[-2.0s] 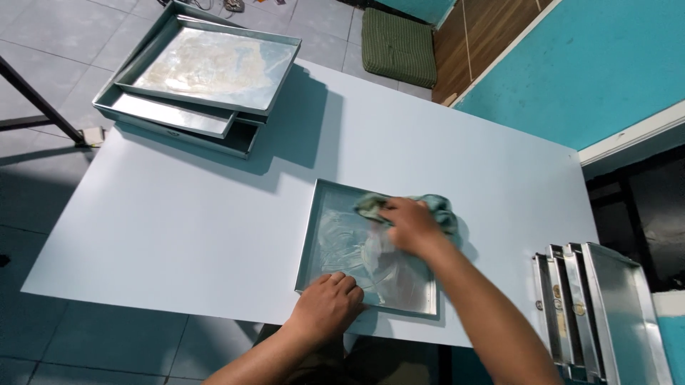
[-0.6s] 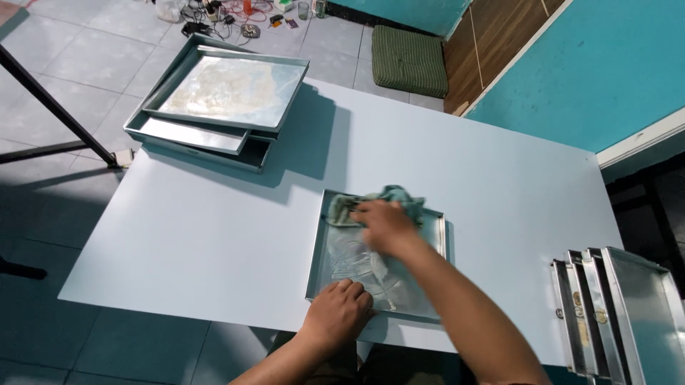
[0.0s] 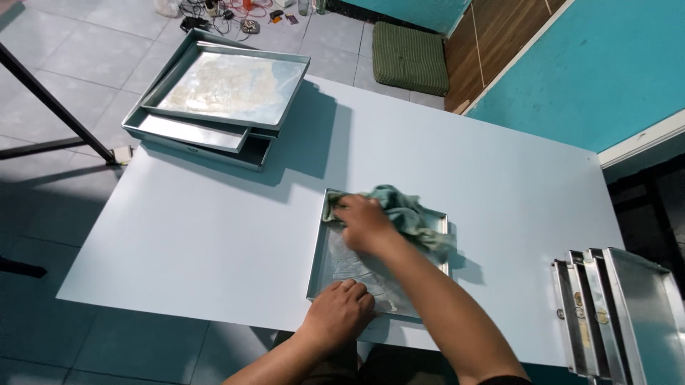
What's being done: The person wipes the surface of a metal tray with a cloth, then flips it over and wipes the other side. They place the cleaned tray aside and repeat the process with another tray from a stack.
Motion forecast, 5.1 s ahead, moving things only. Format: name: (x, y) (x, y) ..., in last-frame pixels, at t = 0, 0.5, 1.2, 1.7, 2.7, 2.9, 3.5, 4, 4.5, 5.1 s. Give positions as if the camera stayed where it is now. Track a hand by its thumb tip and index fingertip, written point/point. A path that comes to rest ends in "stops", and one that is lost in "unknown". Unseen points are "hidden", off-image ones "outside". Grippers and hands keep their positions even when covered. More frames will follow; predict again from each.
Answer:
green cloth: (385, 212) (430, 218) (413, 224) (373, 213) (368, 213) (344, 202) (430, 222) (356, 208) (439, 231) (424, 249)
right hand: (352, 227)/(337, 213) (435, 237)/(417, 231) (438, 228)/(415, 215) (388, 235)/(369, 213) (381, 228)/(364, 216) (347, 218)/(337, 212) (433, 232)/(427, 236) (360, 223)/(355, 222) (446, 245)/(440, 247) (436, 261)/(430, 264)

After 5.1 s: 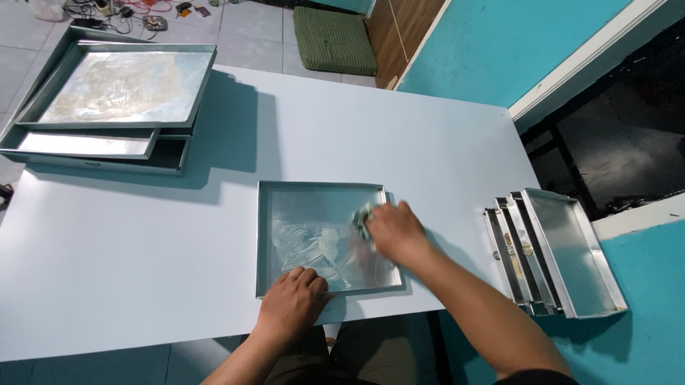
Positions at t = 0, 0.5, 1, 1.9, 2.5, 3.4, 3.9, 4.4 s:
green cloth: (367, 222) (361, 264) (356, 203) (360, 211) (355, 272) (353, 258) (356, 218) (353, 281)
right hand: (379, 232)/(376, 236) (376, 271)/(362, 271) (368, 213)/(353, 210) (373, 219)/(365, 222) (356, 286)/(355, 289) (359, 259)/(355, 262) (361, 215)/(356, 212) (358, 282)/(353, 277)

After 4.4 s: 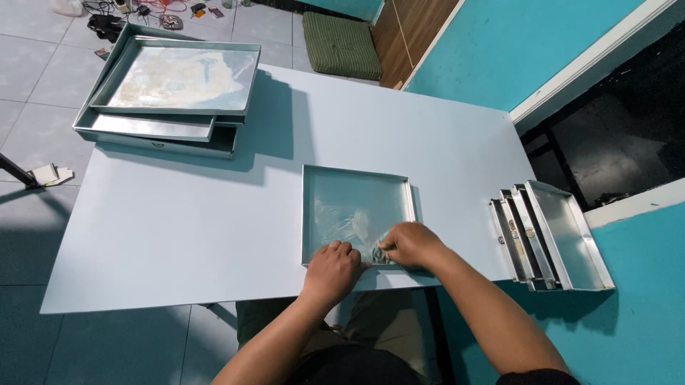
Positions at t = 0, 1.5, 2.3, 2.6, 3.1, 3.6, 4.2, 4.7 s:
green cloth: (382, 251) (371, 209) (341, 178) (340, 199) (339, 187) (332, 201) (390, 206) (383, 206)
right hand: (388, 251)/(381, 248) (381, 209)/(376, 211) (315, 185)/(316, 191) (317, 218)/(319, 223) (315, 199)/(317, 206) (312, 212)/(310, 220) (391, 198)/(383, 201) (378, 194)/(370, 195)

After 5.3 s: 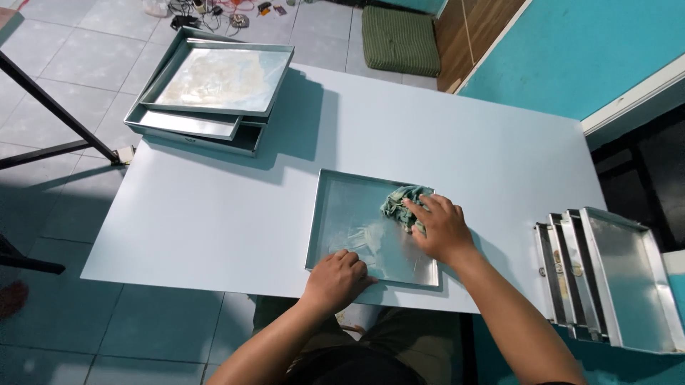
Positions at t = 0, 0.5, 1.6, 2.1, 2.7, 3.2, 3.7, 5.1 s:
green cloth: (406, 206) (340, 186) (369, 194) (361, 201) (382, 210) (351, 205) (402, 216) (402, 252)
right hand: (412, 229)/(405, 204) (343, 212)/(325, 190) (369, 213)/(361, 208) (364, 224)/(357, 218) (380, 232)/(373, 225) (350, 222)/(347, 220) (399, 221)/(399, 222) (407, 259)/(401, 264)

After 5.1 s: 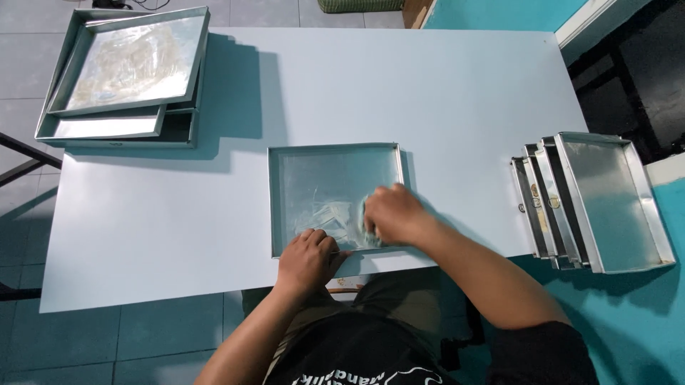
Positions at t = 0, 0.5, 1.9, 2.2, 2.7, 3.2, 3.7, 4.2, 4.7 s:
green cloth: (371, 218) (368, 190) (379, 201) (373, 208) (364, 188) (379, 201) (372, 211) stops
right hand: (378, 224)/(372, 231) (373, 198)/(370, 205) (383, 210)/(383, 210) (355, 240)/(356, 237) (360, 198)/(365, 197) (376, 211)/(380, 208) (356, 242)/(360, 239) (351, 246)/(355, 245) (378, 217)/(379, 221)

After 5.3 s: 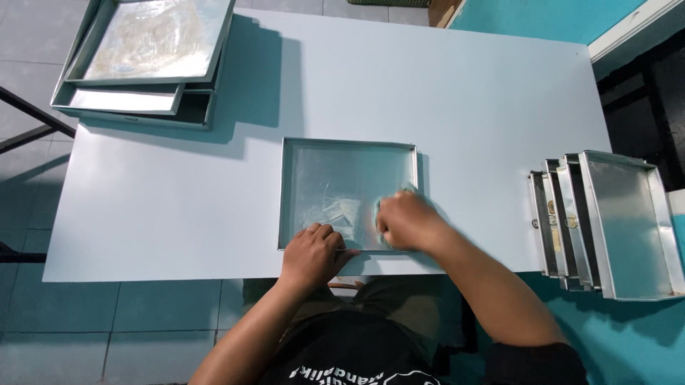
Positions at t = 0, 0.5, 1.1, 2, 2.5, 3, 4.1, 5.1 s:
green cloth: (385, 214) (385, 175) (387, 201) (386, 205) (376, 195) (385, 204) (338, 187) (346, 184)
right hand: (385, 229)/(385, 229) (388, 171)/(383, 171) (391, 202)/(386, 206) (393, 201)/(389, 208) (379, 194)/(376, 197) (391, 201)/(387, 204) (338, 209)/(333, 202) (352, 200)/(347, 197)

